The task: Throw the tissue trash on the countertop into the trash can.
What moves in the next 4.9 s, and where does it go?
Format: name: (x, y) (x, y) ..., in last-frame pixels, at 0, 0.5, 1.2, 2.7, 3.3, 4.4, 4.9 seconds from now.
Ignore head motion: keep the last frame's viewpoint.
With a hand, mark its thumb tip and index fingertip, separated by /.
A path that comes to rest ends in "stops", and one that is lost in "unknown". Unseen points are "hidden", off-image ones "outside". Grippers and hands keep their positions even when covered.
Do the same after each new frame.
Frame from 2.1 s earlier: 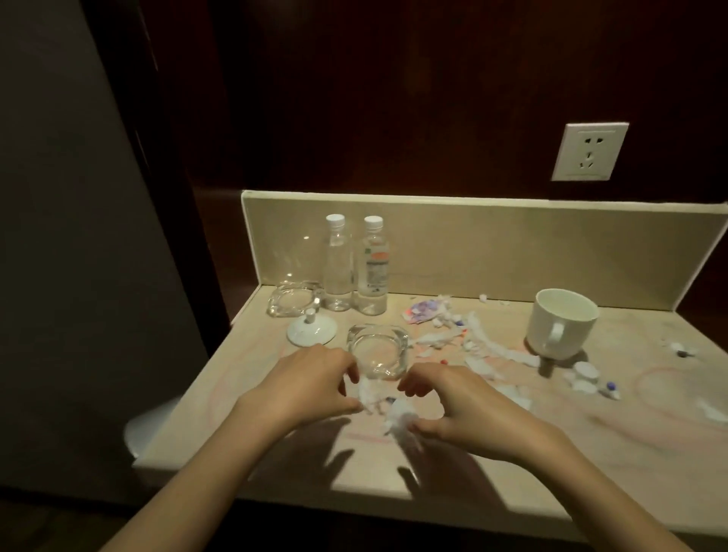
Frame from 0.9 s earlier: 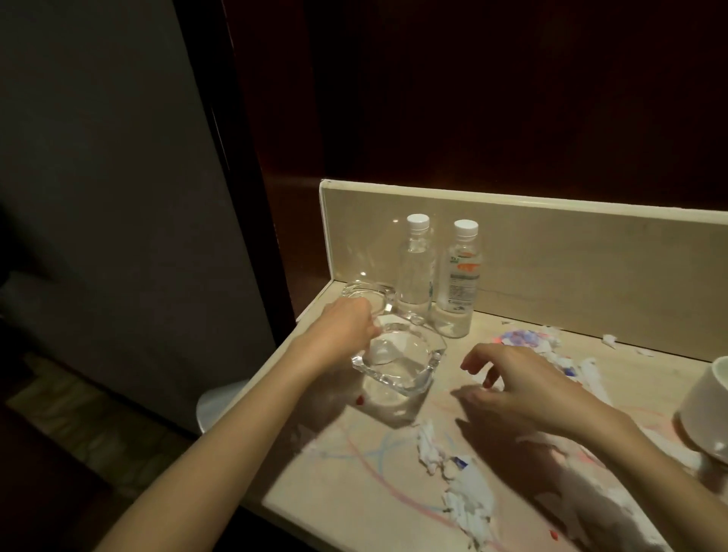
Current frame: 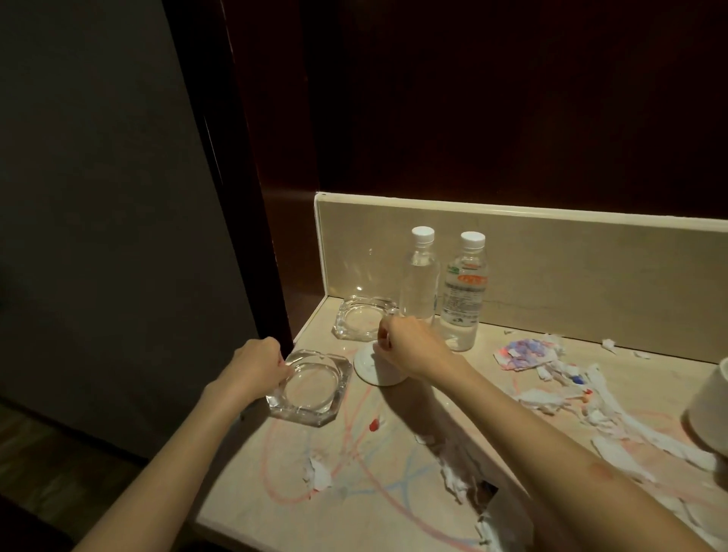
white ceramic mug lid: (378, 365) (513, 367) outside outside stops
white ceramic mug: (712, 407) (712, 407) outside outside stops
large bunch of white and purple-stained tissue scraps: (574, 398) (574, 398) (574, 398) (574, 398) (590, 436) (581, 466) (596, 472)
left hand: (289, 367)/(278, 375) (383, 316)/(366, 318) outside/(723, 438) (697, 386)/(671, 364) (511, 365)/(506, 348) (533, 413)/(527, 362) (508, 468)/(516, 383)
right hand: (380, 339)/(383, 336) (509, 340)/(510, 338) outside outside (651, 421)/(641, 438) (557, 391)/(538, 390) outside/(647, 430)

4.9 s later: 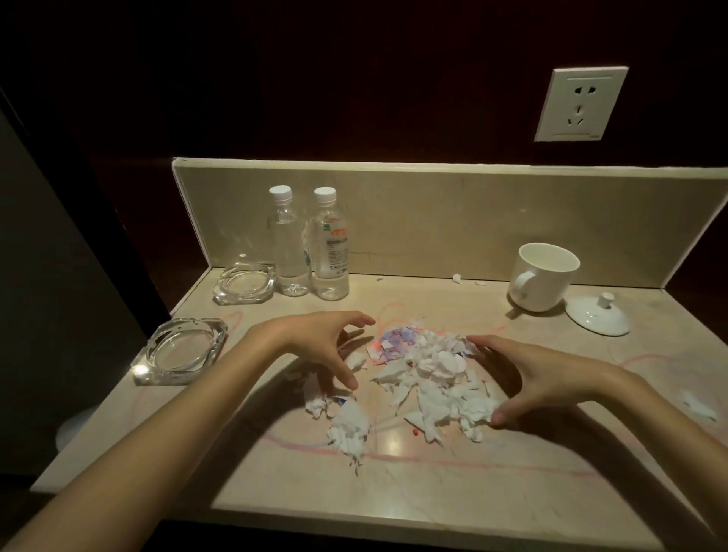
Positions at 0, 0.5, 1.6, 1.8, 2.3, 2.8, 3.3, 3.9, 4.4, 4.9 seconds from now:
large bunch of white and purple-stained tissue scraps: (432, 376) (429, 361) (390, 315) (380, 313) (358, 319) (367, 322) (309, 352) outside outside outside
left hand: (359, 385)/(374, 318) (418, 388)/(424, 314) (395, 318)/(384, 317) (380, 308)/(376, 310) (362, 309)/(360, 315) (386, 313)/(375, 317) (316, 363)/(308, 357) outside outside outside
right hand: (490, 421)/(465, 336) (446, 381)/(437, 322) (403, 319)/(407, 316) (391, 316)/(396, 314) (365, 327)/(364, 323) (386, 323)/(384, 324) (324, 357)/(314, 353) outside outside outside

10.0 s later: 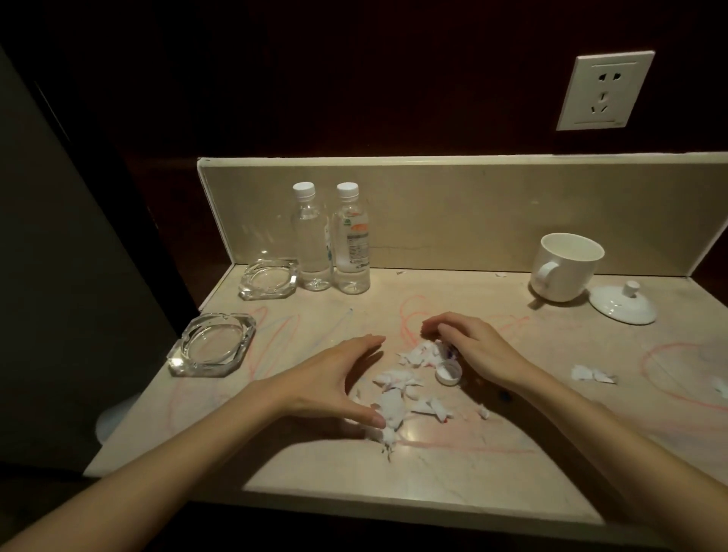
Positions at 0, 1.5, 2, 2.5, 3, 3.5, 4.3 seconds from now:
small bunch of white tissue scraps with a bottle cap: (409, 387) (430, 379) (435, 371) (431, 362) (432, 361) (429, 352) (336, 358)
left hand: (386, 417)/(387, 330) (364, 410)/(383, 336) (436, 393)/(439, 342) (432, 375)/(429, 346) (440, 367)/(424, 363) (435, 354)/(412, 363) (338, 364)/(337, 369)
right hand: (440, 322)/(421, 323) (476, 416)/(460, 344) (438, 387)/(432, 346) (427, 389)/(433, 350) (432, 369)/(433, 344) (428, 357)/(427, 357) (335, 373)/(335, 379)

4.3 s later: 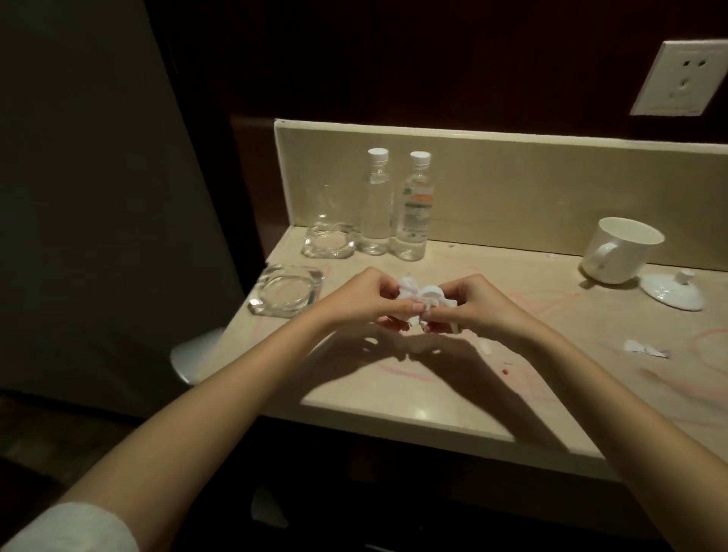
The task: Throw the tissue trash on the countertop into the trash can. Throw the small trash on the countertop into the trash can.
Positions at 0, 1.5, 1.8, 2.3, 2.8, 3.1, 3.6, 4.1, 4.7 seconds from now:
small bunch of white tissue scraps with a bottle cap: (424, 299) outside outside outside hidden hidden hidden hidden hidden
left hand: (417, 309)/(413, 316) outside outside outside/(189, 551) (159, 491)/(197, 439) (316, 407)/(337, 367) (460, 318)/(459, 300) (476, 261)/(460, 242) (495, 293)/(492, 275)
right hand: (415, 316)/(416, 320) outside outside outside (201, 494)/(197, 453) (346, 412)/(340, 378) (492, 332)/(483, 312) (532, 274)/(528, 269) (535, 260)/(542, 261)

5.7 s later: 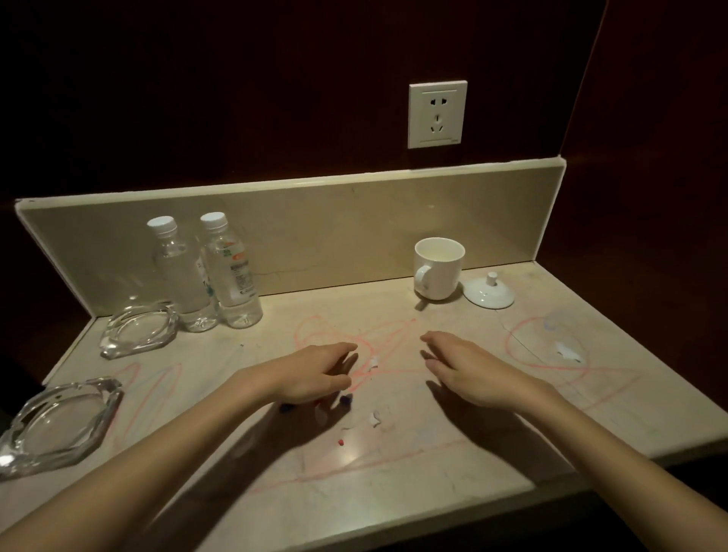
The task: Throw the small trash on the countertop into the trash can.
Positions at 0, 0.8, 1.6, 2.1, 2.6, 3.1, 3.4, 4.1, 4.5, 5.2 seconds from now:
bunch of small blue and red bits with paper scraps: (336, 404) (320, 393) (278, 411) (316, 413) (317, 413) (321, 419) (320, 417) (316, 417) (316, 413) (293, 426)
left hand: (351, 376)/(359, 338) (234, 469)/(230, 388) (254, 449)/(260, 389) (302, 418)/(305, 387) (301, 431)/(304, 386) (326, 441)/(317, 408) (325, 429)/(313, 414) (306, 434)/(315, 410) (313, 431)/(314, 413) (287, 441)/(288, 420)
right hand: (423, 354)/(417, 331) (307, 393)/(327, 357) (267, 414)/(276, 371) (356, 424)/(356, 378) (326, 425)/(320, 390) (327, 439)/(323, 403) (320, 425)/(326, 412) (312, 438)/(317, 416) (310, 433)/(318, 420) (289, 448)/(293, 428)

